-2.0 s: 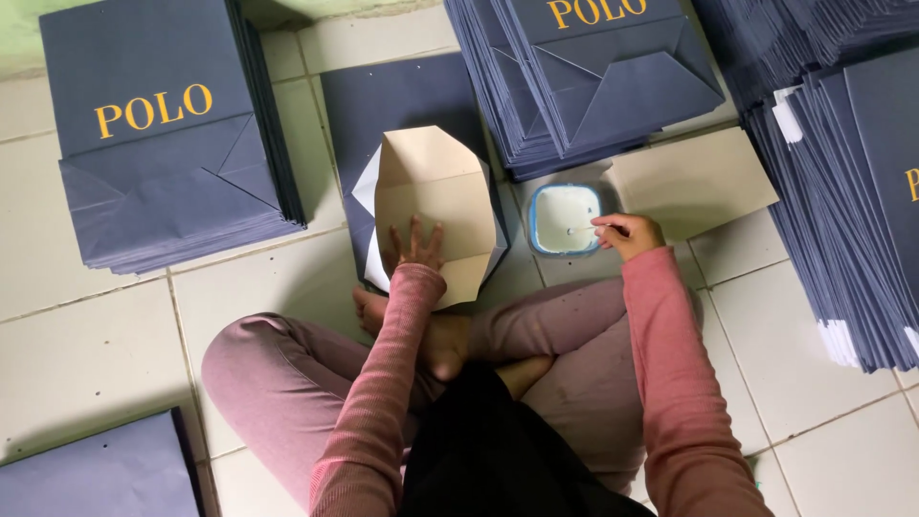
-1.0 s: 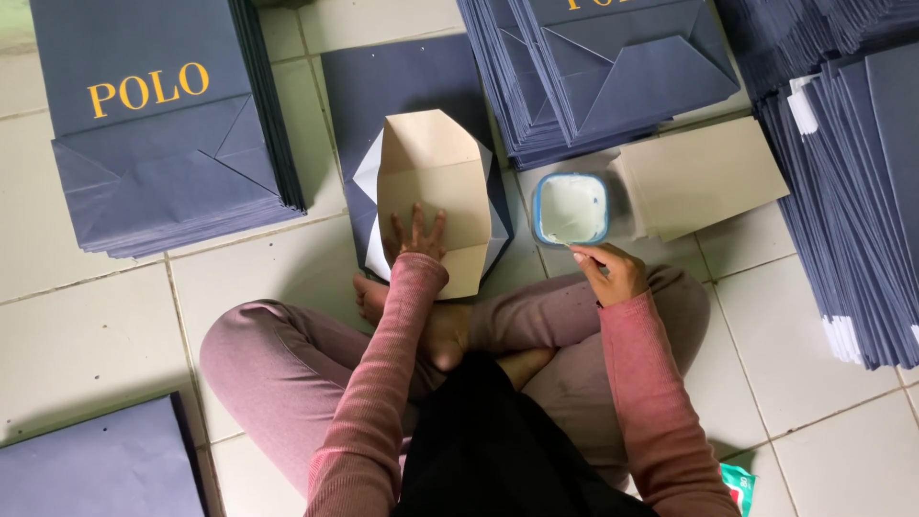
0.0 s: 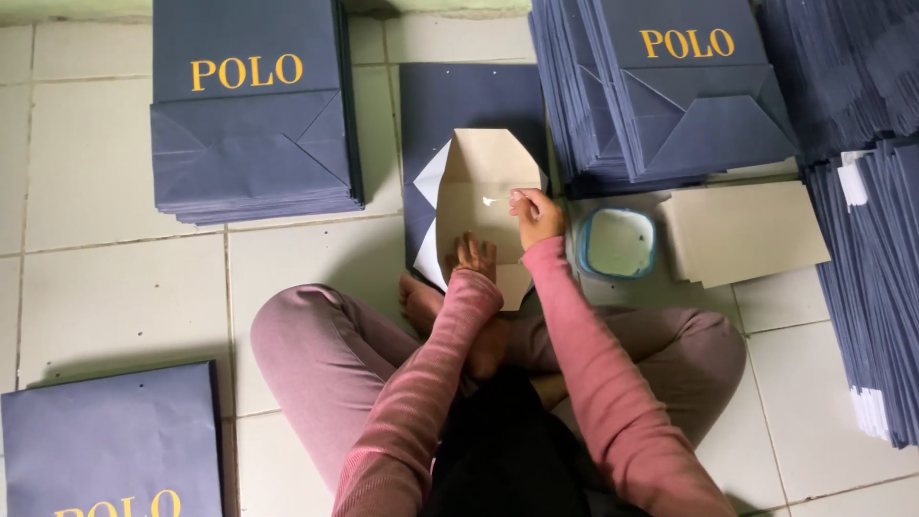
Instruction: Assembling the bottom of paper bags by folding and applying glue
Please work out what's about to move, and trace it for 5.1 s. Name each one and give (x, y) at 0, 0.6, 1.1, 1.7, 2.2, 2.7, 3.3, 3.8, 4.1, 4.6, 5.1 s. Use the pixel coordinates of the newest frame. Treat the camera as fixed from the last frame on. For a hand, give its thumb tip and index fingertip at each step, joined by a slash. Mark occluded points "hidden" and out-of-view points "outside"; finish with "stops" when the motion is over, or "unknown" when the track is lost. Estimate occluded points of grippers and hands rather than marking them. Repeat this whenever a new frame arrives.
thin glue applicator stick: (501, 200) (535, 212) (529, 214) (479, 226) (473, 188) (453, 224) (460, 191) (466, 201) (467, 210) (609, 210) (651, 258)
left hand: (484, 290)/(485, 248) (486, 284)/(485, 254) (490, 280)/(485, 252) (491, 273)/(480, 248) (494, 274)/(482, 259) (493, 271)/(481, 258) (492, 270)/(479, 261) (495, 272)/(485, 266) (495, 269)/(482, 263) (490, 270)/(485, 265) (484, 268)/(480, 266)
right hand: (517, 197)/(511, 194) (543, 208)/(538, 210) (539, 204)/(531, 208) (498, 210)/(489, 213) (488, 193)/(477, 192) (475, 223)/(467, 217) (473, 194)/(468, 191) (482, 203)/(481, 203) (475, 217)/(473, 215) (638, 232)/(632, 223) (670, 264)/(665, 257)

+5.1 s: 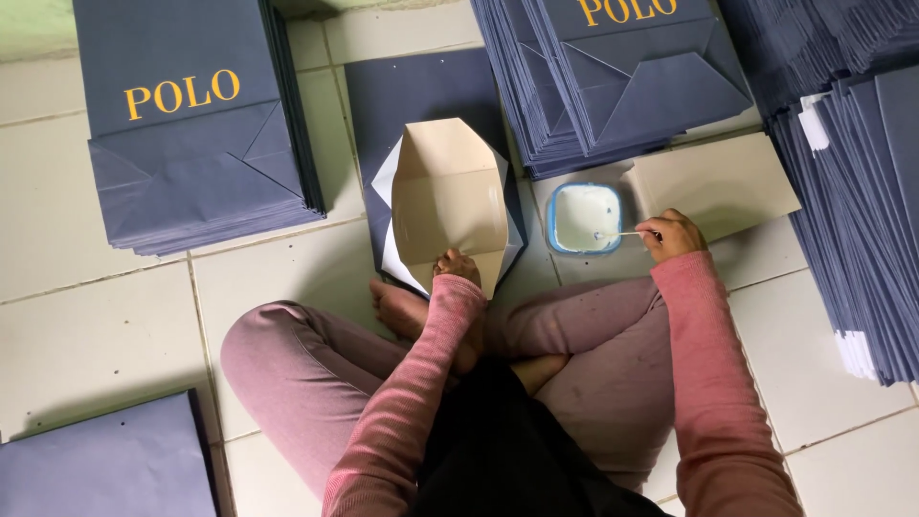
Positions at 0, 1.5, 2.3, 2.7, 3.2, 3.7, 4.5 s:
thin glue applicator stick: (622, 234) (611, 233) (611, 233) (611, 233) (611, 233) (611, 233) (598, 238)
left hand: (462, 266)/(458, 264) (414, 225)/(384, 199) (419, 235)/(404, 208) (418, 235)/(405, 206) (420, 241)/(406, 207) (422, 240)/(408, 201) (426, 239)/(412, 201)
right hand: (645, 237)/(639, 231) (471, 208)/(470, 180) (470, 210)/(472, 206) (471, 212)/(469, 215) (458, 224)/(447, 209) (532, 216)/(523, 203) (618, 249)/(617, 244)

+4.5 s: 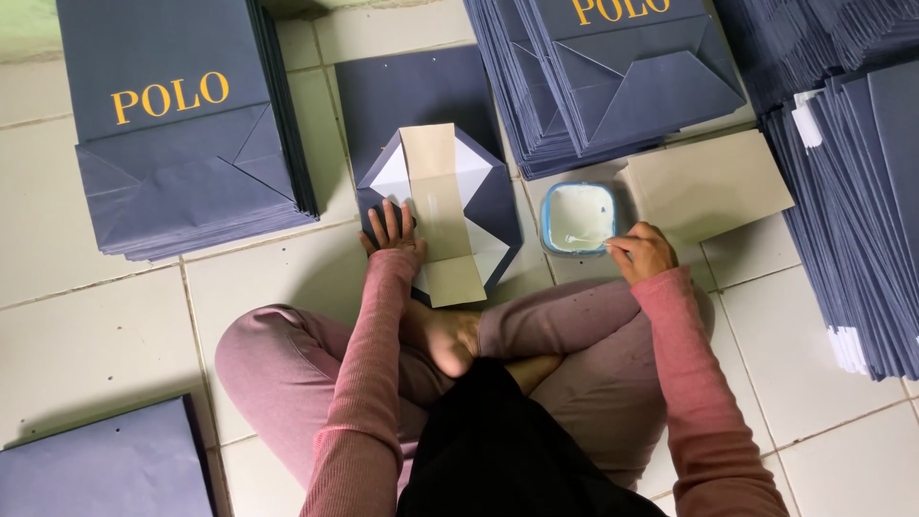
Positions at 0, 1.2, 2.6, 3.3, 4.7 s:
thin glue applicator stick: (590, 241) (577, 257) (399, 192) (397, 175) (401, 167)
left hand: (418, 241)/(402, 202) (420, 240)/(404, 203) (411, 228)/(364, 197) stops
right hand: (611, 251)/(610, 245) (590, 272)/(589, 265) (432, 207)/(424, 197) (435, 193)/(426, 188) (435, 179)/(426, 176)

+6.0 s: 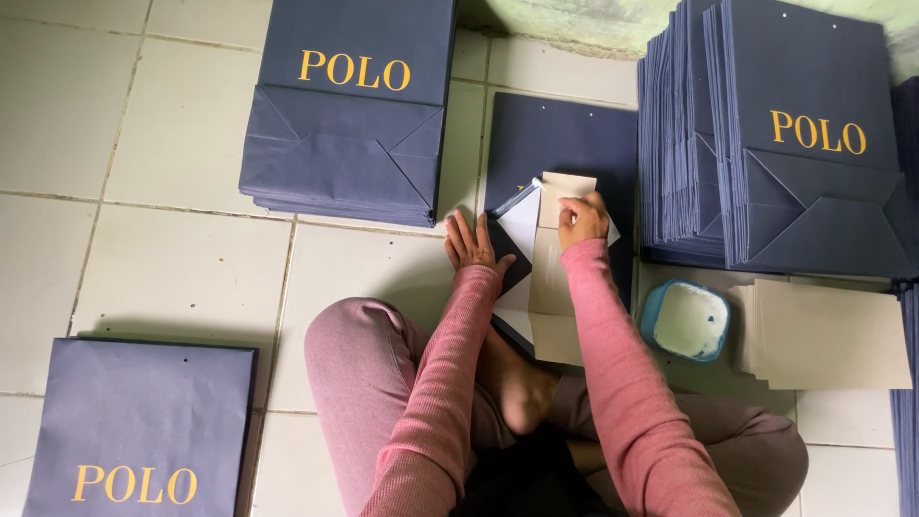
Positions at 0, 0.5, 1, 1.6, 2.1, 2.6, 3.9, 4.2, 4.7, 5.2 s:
thin glue applicator stick: (549, 194) (523, 211) (548, 193) (526, 209) (510, 221) (537, 200) (553, 192) (591, 198) (586, 203) (556, 189)
right hand: (565, 208)/(559, 203) (545, 228)/(537, 223) (564, 209)/(557, 204) (545, 226)/(538, 221) (528, 238)/(522, 234) (554, 217)/(549, 214) (551, 217)/(550, 210) (588, 223)/(586, 218) (585, 225)/(584, 221) (556, 215)/(555, 206)

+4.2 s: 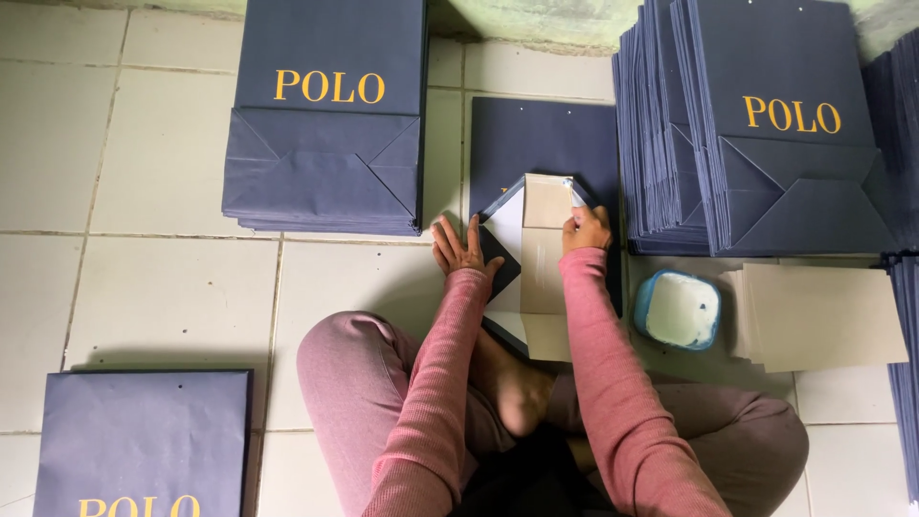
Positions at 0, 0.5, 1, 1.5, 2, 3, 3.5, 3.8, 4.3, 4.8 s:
thin glue applicator stick: (574, 194) (570, 199) (537, 188) (551, 201) (702, 284) (686, 335) (668, 313) (618, 249) (594, 217) (598, 223)
left hand: (503, 262)/(473, 214) (502, 263)/(472, 215) (501, 262)/(471, 215) (503, 262)/(475, 215) (483, 259)/(460, 215) stops
right hand: (573, 219)/(571, 214) (570, 221)/(568, 217) (540, 213)/(539, 205) (555, 227)/(554, 218) (721, 318)/(721, 304) (713, 356)/(707, 346) (691, 337)/(688, 326) (635, 269)/(631, 262) (610, 232)/(604, 227) (615, 237)/(608, 232)

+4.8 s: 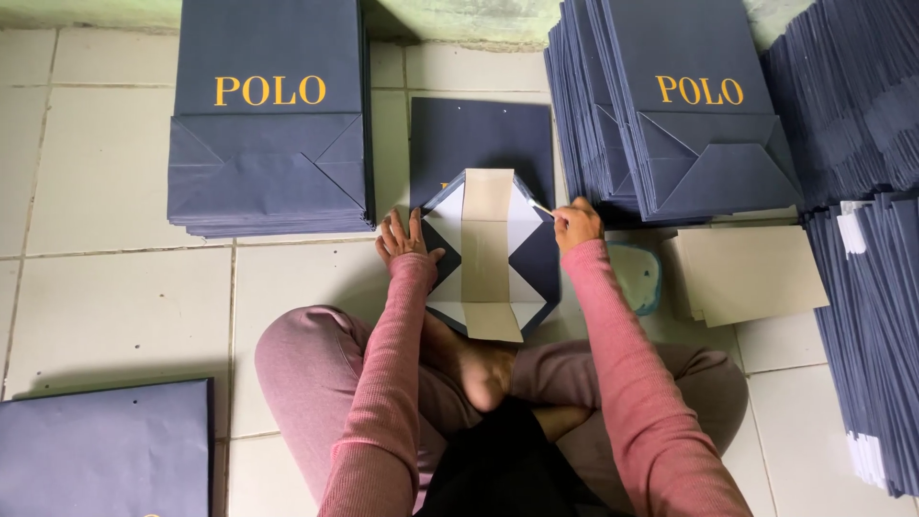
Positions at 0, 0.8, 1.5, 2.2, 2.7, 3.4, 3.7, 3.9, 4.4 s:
thin glue applicator stick: (543, 208) (526, 183) (533, 193) (556, 219) (522, 178) (561, 219) (605, 236) (660, 288) (662, 293)
left hand: (442, 255)/(415, 212) (440, 253)/(412, 212) (440, 252)/(412, 210) (442, 253)/(413, 210) (441, 252)/(413, 211) (441, 252)/(414, 210) (443, 252)/(414, 212) (446, 251)/(421, 217) (448, 253)/(433, 227)
right hand: (560, 220)/(553, 216) (544, 191)/(536, 190) (551, 199)/(544, 198) (574, 225)/(566, 226) (541, 183)/(534, 183) (575, 229)/(569, 228) (626, 253)/(620, 247) (676, 301)/(674, 294) (563, 258)/(538, 223)

